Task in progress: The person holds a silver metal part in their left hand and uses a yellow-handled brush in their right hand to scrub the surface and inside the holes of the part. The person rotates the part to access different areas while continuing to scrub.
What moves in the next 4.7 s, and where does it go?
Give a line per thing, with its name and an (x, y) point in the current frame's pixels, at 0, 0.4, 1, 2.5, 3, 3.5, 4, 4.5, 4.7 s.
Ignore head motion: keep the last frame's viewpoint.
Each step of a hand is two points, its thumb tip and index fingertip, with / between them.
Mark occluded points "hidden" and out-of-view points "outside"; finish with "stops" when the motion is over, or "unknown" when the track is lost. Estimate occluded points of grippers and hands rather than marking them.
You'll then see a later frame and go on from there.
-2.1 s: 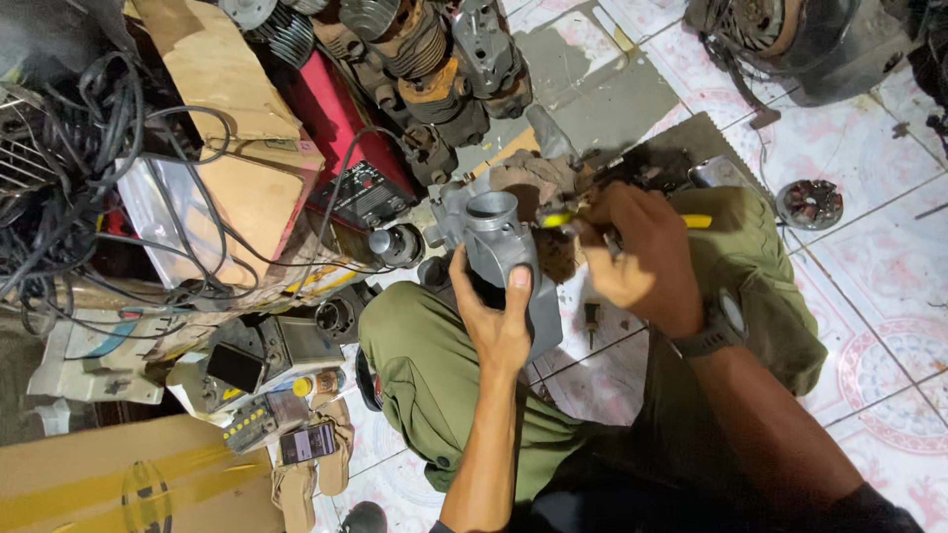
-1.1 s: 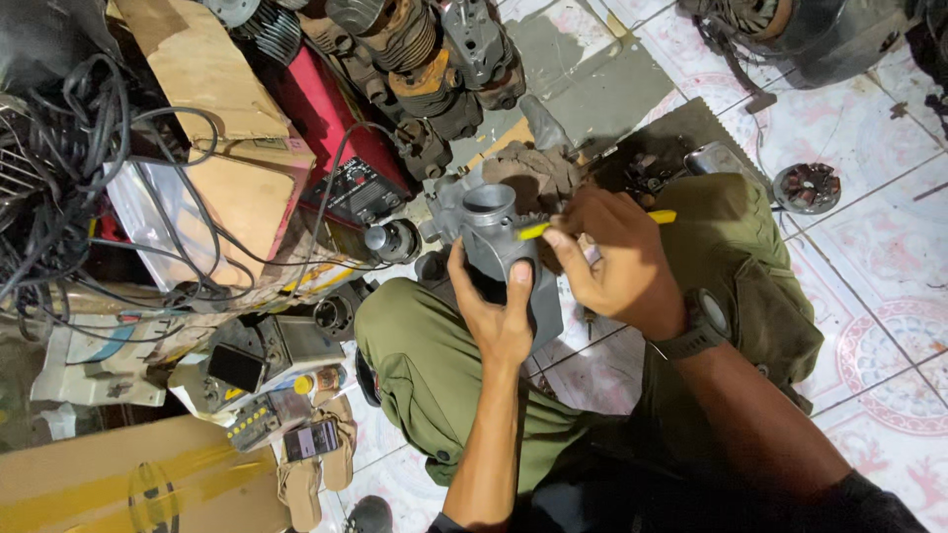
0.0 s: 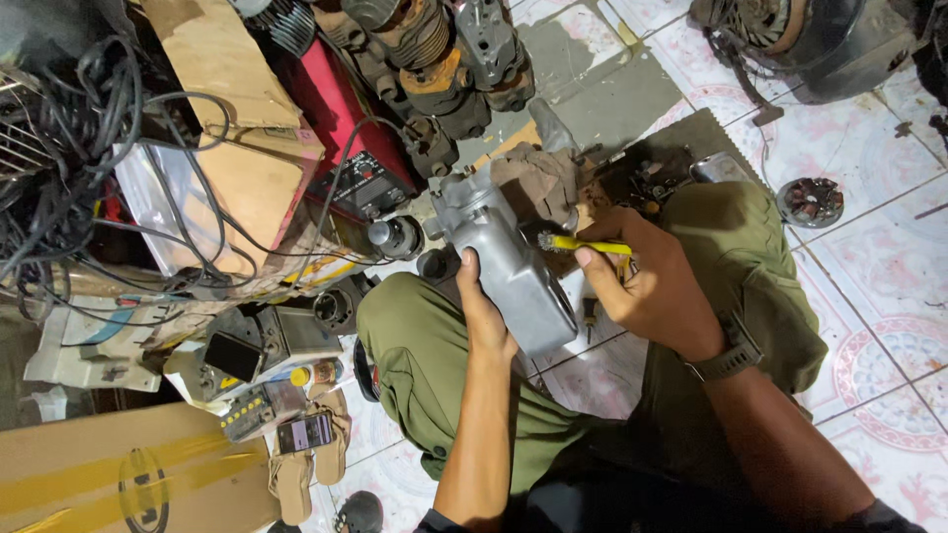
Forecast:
silver metal housing: (515, 278) (517, 279) (531, 283) (536, 290) (526, 281) (519, 276) (510, 269) (523, 271) (524, 273)
yellow-handled brush: (595, 247) (609, 241) (608, 248) (617, 262) (616, 247) (602, 279) (593, 283) (607, 278) (627, 265)
left hand: (473, 252)/(510, 243) (475, 248)/(517, 238) (511, 252)/(543, 243) (507, 270)/(516, 244) (490, 257)/(503, 236) (482, 252)/(513, 245) (474, 260)/(520, 258) (495, 257)/(544, 270) (495, 256)/(545, 270)
right hand: (586, 258)/(589, 246) (576, 257)/(574, 249) (573, 275)/(575, 276) (575, 300)/(577, 301) (613, 252)/(620, 249) (593, 286)/(593, 266) (591, 295)/(589, 277) (587, 285)/(587, 270) (590, 287)/(591, 287)

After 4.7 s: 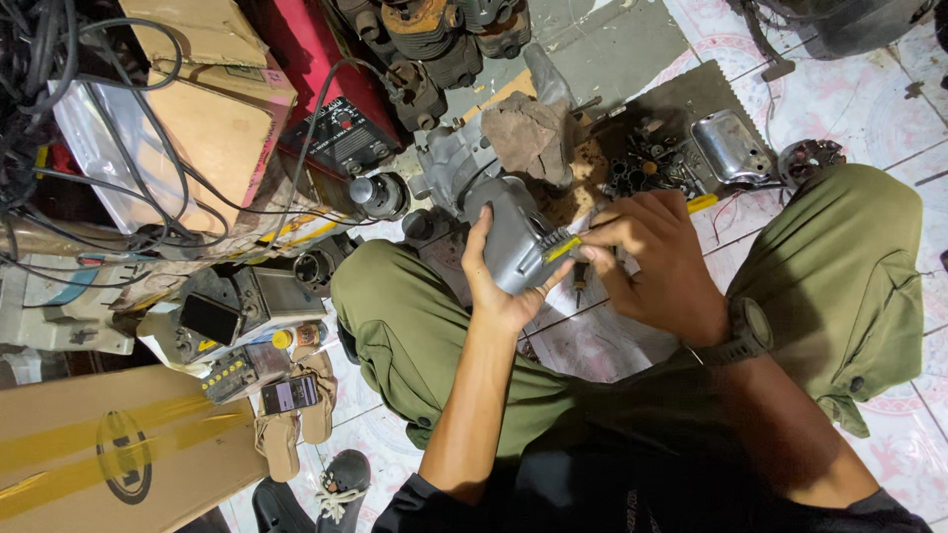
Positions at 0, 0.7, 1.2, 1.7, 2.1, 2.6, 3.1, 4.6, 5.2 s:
silver metal housing: (515, 234) (514, 239) (513, 239) (515, 242) (513, 238) (504, 235) (497, 234) (536, 228) (520, 234)
yellow-handled brush: (628, 227) (626, 224) (634, 223) (628, 235) (638, 219) (641, 221) (684, 193) (612, 232) (619, 207)
left hand: (485, 214)/(538, 231) (497, 212)/(532, 233) (494, 212)/(526, 233) (500, 215)/(522, 232) (498, 213)/(525, 230) (492, 212)/(499, 221) (489, 214)/(493, 221) (475, 224)/(520, 195) (455, 239)/(503, 212)
right hand: (587, 250)/(588, 249) (590, 266)/(603, 266) (590, 264)/(599, 266) (579, 282)/(591, 285) (594, 259)/(593, 260) (599, 266)/(582, 255) (626, 227)/(620, 227) (598, 258)/(589, 243) (599, 264)/(630, 203)

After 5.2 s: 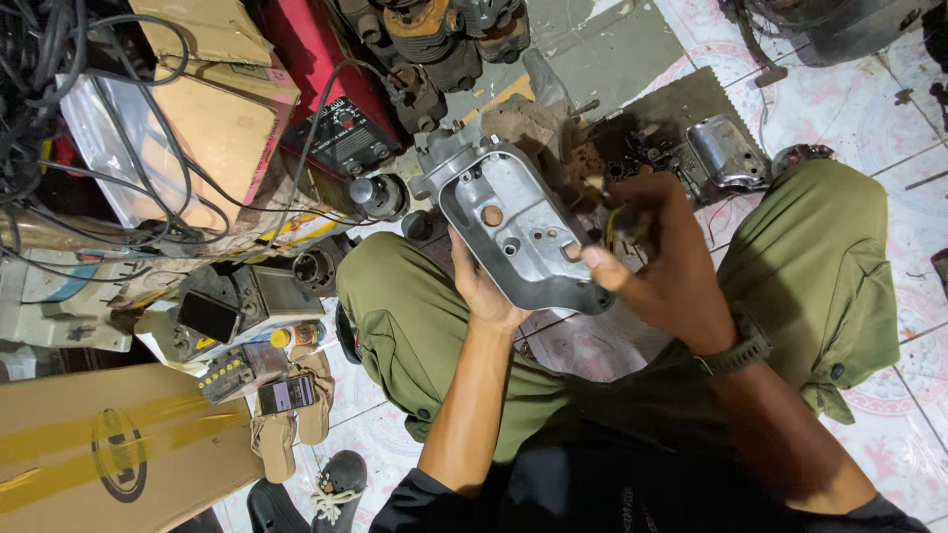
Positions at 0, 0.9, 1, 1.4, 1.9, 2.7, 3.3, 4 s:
yellow-handled brush: (615, 200) (624, 231) (621, 237) (608, 264) (588, 251) (573, 255) (577, 255) (604, 248)
left hand: (455, 232)/(502, 206) (455, 225)/(497, 205) (458, 230)/(495, 193) (465, 236)/(524, 194) (445, 232)/(499, 231) (449, 226)/(513, 197) (466, 216)/(544, 190) (462, 216)/(524, 194)
right hand: (595, 256)/(626, 196) (635, 251)/(634, 224) (626, 261)/(626, 231) (614, 286)/(600, 259) (589, 273)/(580, 246) (577, 284)/(564, 261) (607, 282)/(566, 267) (625, 285)/(593, 251)

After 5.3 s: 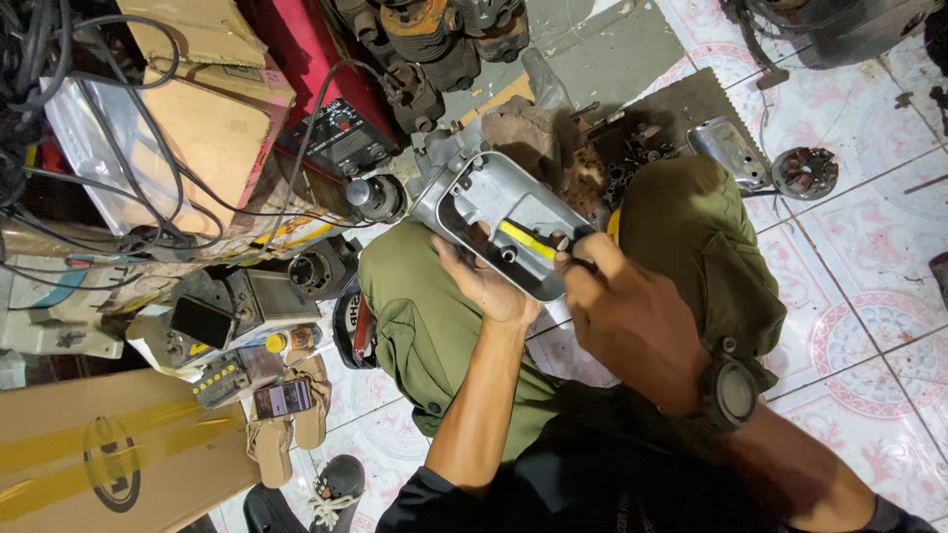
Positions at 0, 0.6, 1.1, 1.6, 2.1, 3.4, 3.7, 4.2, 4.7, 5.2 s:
yellow-handled brush: (570, 262) (584, 249) (572, 261) (568, 268) (579, 265) (583, 268) (578, 264) (579, 265) (586, 274) (581, 267)
left hand: (438, 248)/(512, 206) (441, 249)/(492, 197) (438, 251)/(499, 201) (436, 247)/(493, 209) (443, 250)/(495, 211) (433, 253)/(490, 195) (433, 253)/(486, 201) (437, 251)/(491, 200) (428, 256)/(462, 196) (439, 253)/(491, 209)
right hand: (571, 294)/(572, 284) (583, 276)/(580, 257) (569, 294)/(572, 278) (567, 300)/(568, 290) (579, 296)/(575, 281) (584, 299)/(584, 292) (588, 297)/(575, 281) (591, 296)/(576, 284) (592, 305)/(586, 296) (594, 303)/(579, 289)

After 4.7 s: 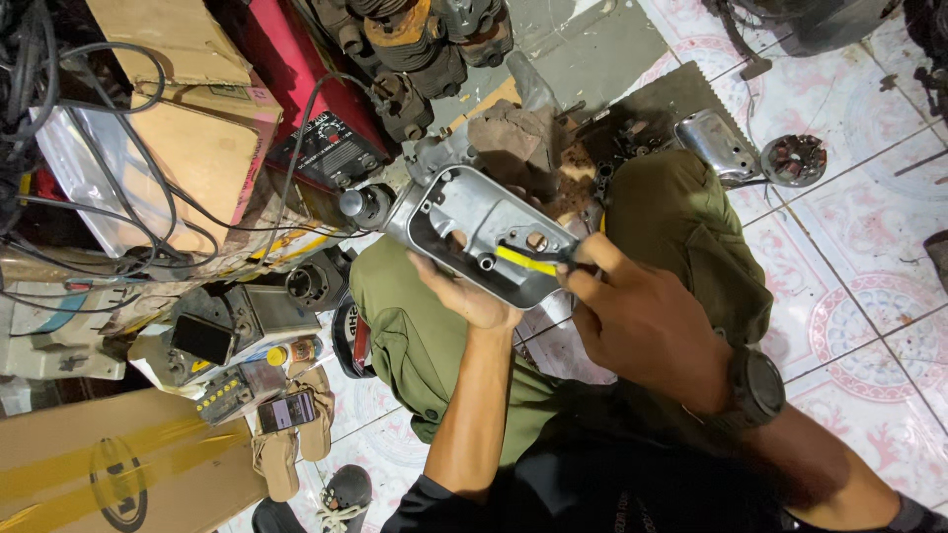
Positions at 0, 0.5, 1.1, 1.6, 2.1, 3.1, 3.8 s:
silver metal housing: (484, 234) (492, 239) (490, 238) (483, 239) (489, 239) (495, 218) (504, 215)
yellow-handled brush: (570, 272) (565, 265) (562, 262) (576, 277) (563, 270) (604, 240) (585, 244)
left hand: (413, 263)/(444, 202) (424, 260)/(473, 213) (420, 260)/(460, 213) (416, 256)/(456, 202) (421, 257)/(461, 209) (422, 244)/(471, 192) (439, 245)/(492, 194)
right hand: (578, 303)/(571, 294) (580, 301)/(565, 287) (579, 298)/(563, 281) (585, 303)/(580, 296) (575, 302)/(563, 292) (626, 262)/(609, 234) (593, 269)/(579, 251)

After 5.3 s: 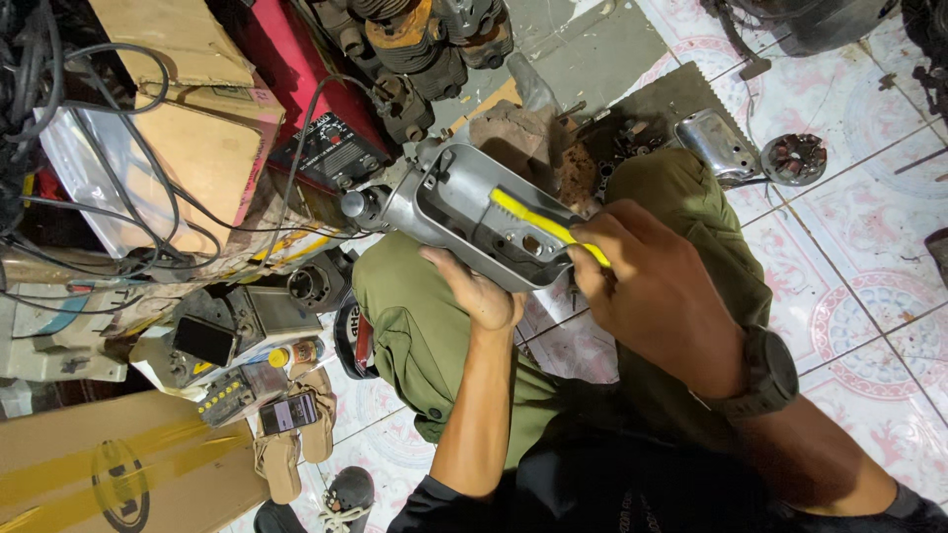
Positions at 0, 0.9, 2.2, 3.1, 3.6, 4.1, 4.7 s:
silver metal housing: (486, 216) (489, 214) (510, 218) stops
yellow-handled brush: (573, 240) (575, 234) (586, 199) (574, 206) (612, 213) (589, 232) (594, 218)
left hand: (426, 262)/(464, 195) (464, 241)/(458, 196) (450, 236)/(512, 186) (444, 236)/(511, 192) (429, 240)/(474, 189) (448, 242)/(497, 194) (437, 235)/(487, 188)
right hand: (573, 256)/(577, 258) (578, 258)/(590, 255) (622, 231)/(593, 193) (579, 224)/(574, 201) (599, 216)/(627, 206) (568, 248)/(585, 237) (582, 231)/(579, 205)

